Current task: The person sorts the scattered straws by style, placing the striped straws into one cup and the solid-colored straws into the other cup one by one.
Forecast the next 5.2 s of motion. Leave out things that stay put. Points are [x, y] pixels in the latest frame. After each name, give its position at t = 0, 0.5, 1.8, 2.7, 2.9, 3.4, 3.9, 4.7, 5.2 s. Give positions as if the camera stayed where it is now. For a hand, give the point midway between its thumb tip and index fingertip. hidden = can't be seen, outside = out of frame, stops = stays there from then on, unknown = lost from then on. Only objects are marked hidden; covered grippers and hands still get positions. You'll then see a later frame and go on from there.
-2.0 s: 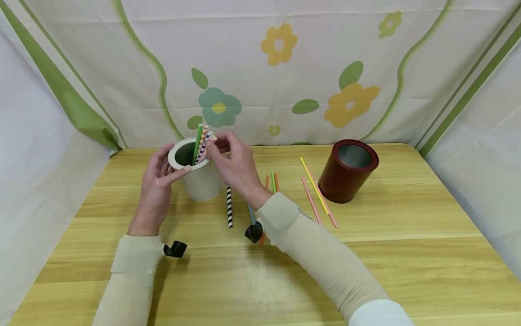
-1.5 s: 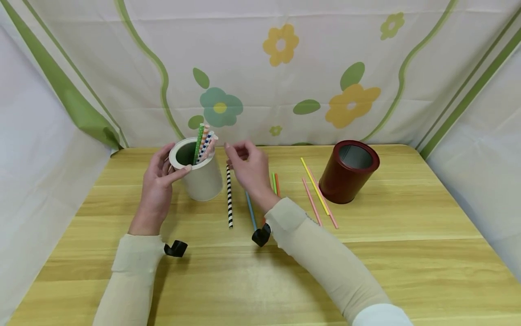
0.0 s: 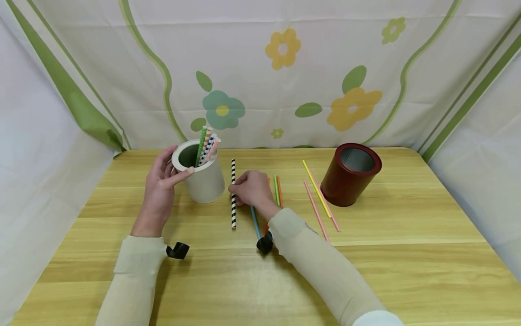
black-and-white striped straw: [234, 194] [245, 183] [252, 173] [255, 155] [253, 141] [235, 137] [222, 141] [212, 150] [212, 149]
right hand: [231, 188] [244, 176] [254, 173] [255, 157] [252, 146] [235, 135] [223, 136] [214, 144] [212, 143]

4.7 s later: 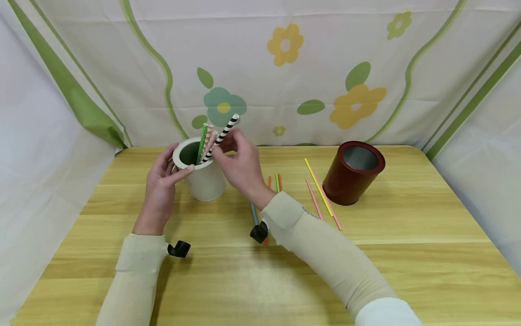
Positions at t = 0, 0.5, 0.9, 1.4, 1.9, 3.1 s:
black-and-white striped straw: [213, 148] [213, 147] [213, 148] [208, 155] [202, 153] [205, 152]
right hand: [215, 142] [213, 141] [212, 142] [212, 142] [208, 144] [369, 150]

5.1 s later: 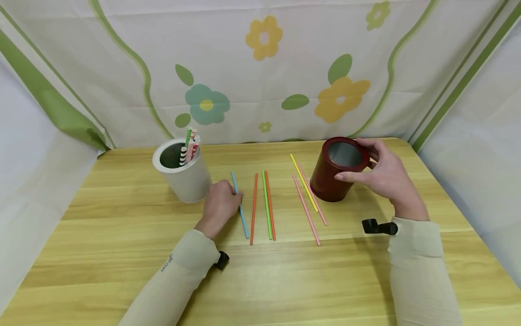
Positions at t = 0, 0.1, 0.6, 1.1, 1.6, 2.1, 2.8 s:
blue straw: [240, 205] [240, 204] [237, 203] [253, 191] [263, 166] [278, 139] [292, 122]
left hand: [236, 200] [236, 200] [238, 194] [254, 178] [262, 153] [275, 130] [290, 116]

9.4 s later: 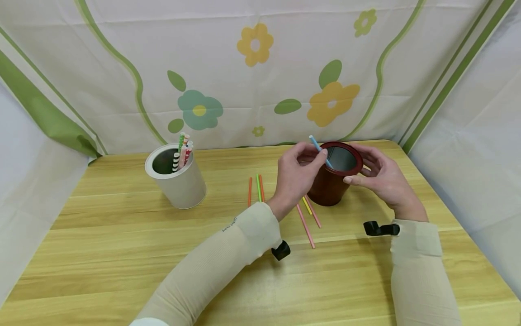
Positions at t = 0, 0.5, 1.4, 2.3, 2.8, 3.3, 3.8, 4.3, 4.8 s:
orange straw: [250, 195] [250, 195] [250, 195] [250, 195] [242, 210] [242, 209] [251, 205] [268, 178] [278, 147]
left hand: [327, 151] [327, 151] [320, 155] [249, 189] [244, 191] [245, 188] [253, 176] [263, 153] [271, 128]

